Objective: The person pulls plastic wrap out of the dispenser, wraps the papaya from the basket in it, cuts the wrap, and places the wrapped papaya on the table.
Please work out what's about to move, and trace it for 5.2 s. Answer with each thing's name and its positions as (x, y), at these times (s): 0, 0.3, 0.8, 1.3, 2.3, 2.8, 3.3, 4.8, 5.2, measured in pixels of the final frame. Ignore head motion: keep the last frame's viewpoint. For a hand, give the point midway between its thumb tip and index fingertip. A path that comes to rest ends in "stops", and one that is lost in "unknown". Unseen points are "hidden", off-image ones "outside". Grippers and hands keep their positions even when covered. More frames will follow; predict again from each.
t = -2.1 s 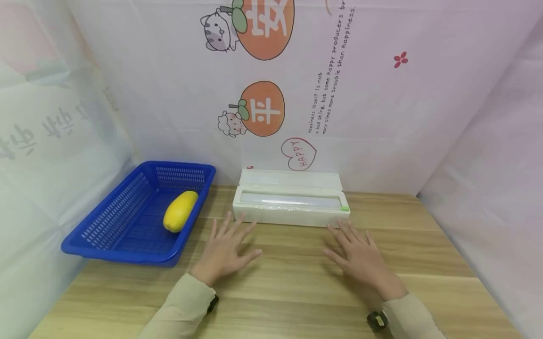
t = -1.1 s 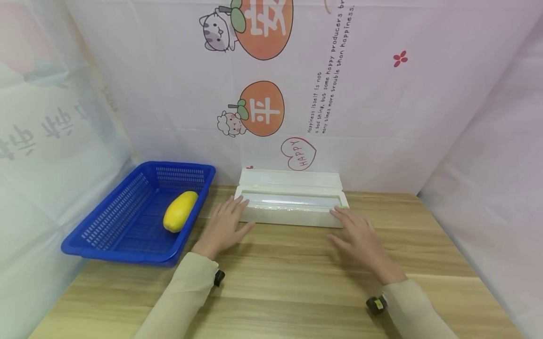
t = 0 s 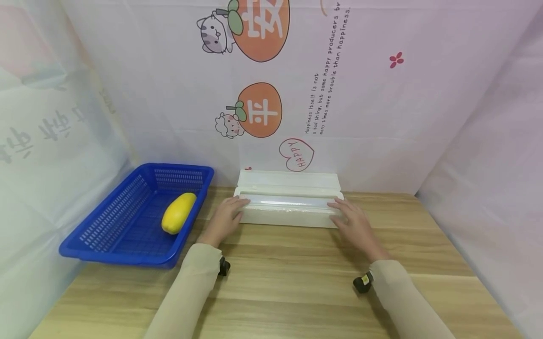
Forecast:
clear plastic wrap sheet: (288, 205) (288, 206) (288, 204) (288, 202) (288, 199) (289, 198) (290, 197) (291, 189) (292, 188)
left hand: (252, 206) (252, 204) (252, 201) (252, 196) (252, 190) (251, 187) (251, 182) (249, 169) (248, 165)
right hand: (336, 211) (334, 210) (335, 205) (336, 203) (339, 197) (340, 193) (343, 190) (351, 180) (354, 176)

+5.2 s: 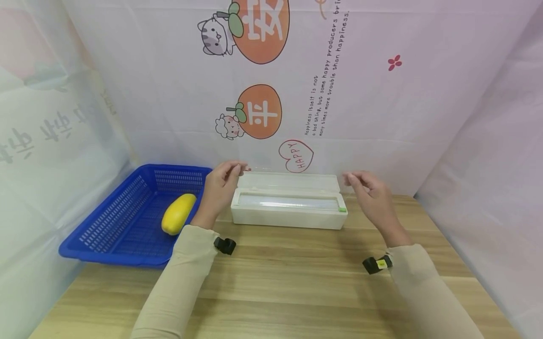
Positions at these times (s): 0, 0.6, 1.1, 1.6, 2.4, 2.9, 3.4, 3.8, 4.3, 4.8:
clear plastic wrap sheet: (292, 188) (292, 184) (293, 179) (294, 175) (295, 169) (295, 165) (295, 161) (296, 161) (297, 169) (297, 178)
left hand: (248, 166) (247, 159) (246, 151) (246, 142) (244, 130) (243, 124) (242, 117) (241, 119) (239, 135) (236, 148)
right hand: (352, 177) (357, 171) (360, 162) (364, 154) (368, 141) (371, 134) (373, 127) (377, 129) (381, 146) (380, 165)

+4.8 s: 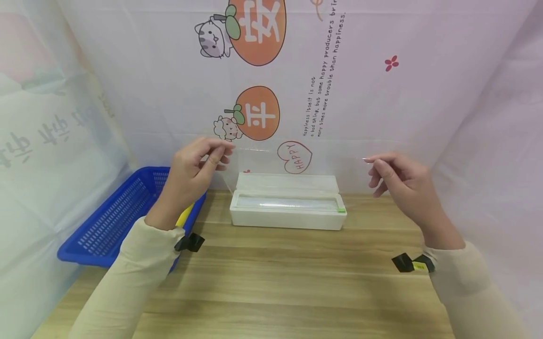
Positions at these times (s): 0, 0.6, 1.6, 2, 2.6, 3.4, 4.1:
clear plastic wrap sheet: (294, 179) (293, 194) (292, 227) (291, 235) (292, 248) (293, 261) (291, 267)
left hand: (234, 150) (237, 173) (243, 218) (242, 235) (248, 261) (250, 294) (250, 307)
right hand: (378, 166) (367, 187) (358, 224) (357, 239) (355, 268) (356, 299) (352, 302)

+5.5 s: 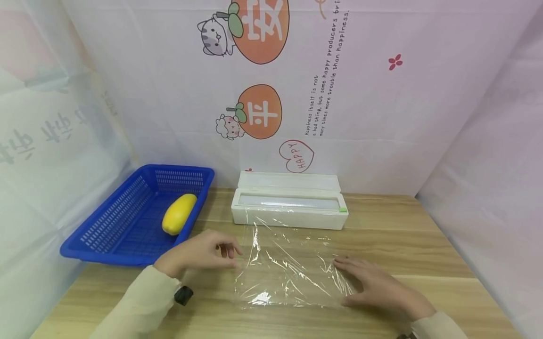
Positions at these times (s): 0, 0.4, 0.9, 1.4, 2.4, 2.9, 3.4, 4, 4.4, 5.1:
yellow papaya: (179, 214) (179, 214) (179, 214) (179, 214) (179, 214) (179, 209) (181, 191) (189, 188) (206, 195) (254, 226)
left hand: (245, 261) (229, 232) (202, 197) (188, 187) (184, 208) (184, 200) (186, 183) (195, 181) (212, 189) (260, 223)

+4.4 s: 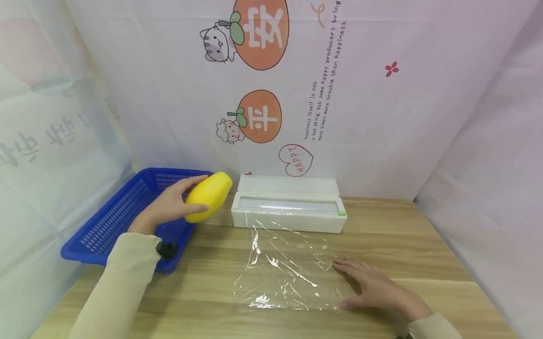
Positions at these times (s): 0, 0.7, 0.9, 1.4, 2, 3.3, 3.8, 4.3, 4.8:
yellow papaya: (208, 197) (254, 228) (267, 237) (289, 260) (296, 269) (295, 267) (291, 264) stops
clear plastic wrap sheet: (289, 268) (289, 268) (289, 268) (289, 268) (289, 268) (289, 268) (289, 268) (289, 268) (289, 283)
left hand: (213, 192) (260, 225) (272, 234) (293, 258) (300, 267) (300, 265) (280, 251) (259, 293) (252, 311)

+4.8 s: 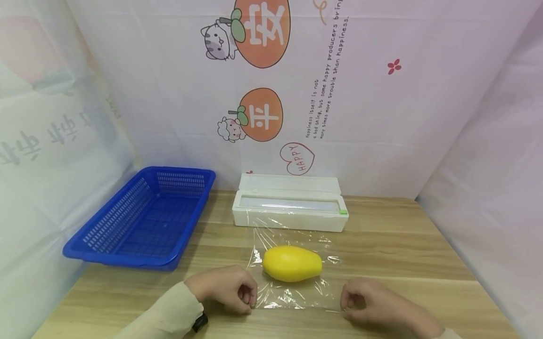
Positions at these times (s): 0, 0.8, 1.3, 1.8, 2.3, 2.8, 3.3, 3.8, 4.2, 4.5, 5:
yellow papaya: (292, 264) (292, 264) (292, 264) (291, 256) (291, 253) (292, 249) (292, 247) (292, 244) (291, 245) (290, 245) (289, 252)
clear plastic wrap sheet: (293, 283) (291, 259) (291, 255) (291, 249) (291, 245) (291, 243) stops
left hand: (254, 310) (254, 278) (259, 260) (267, 245) (270, 240) (272, 235) (279, 240) (278, 244) (281, 246) (281, 246) (280, 251)
right hand: (350, 312) (351, 288) (347, 272) (330, 254) (328, 249) (326, 248) (338, 243) (314, 247) (307, 248) (308, 249) (308, 254)

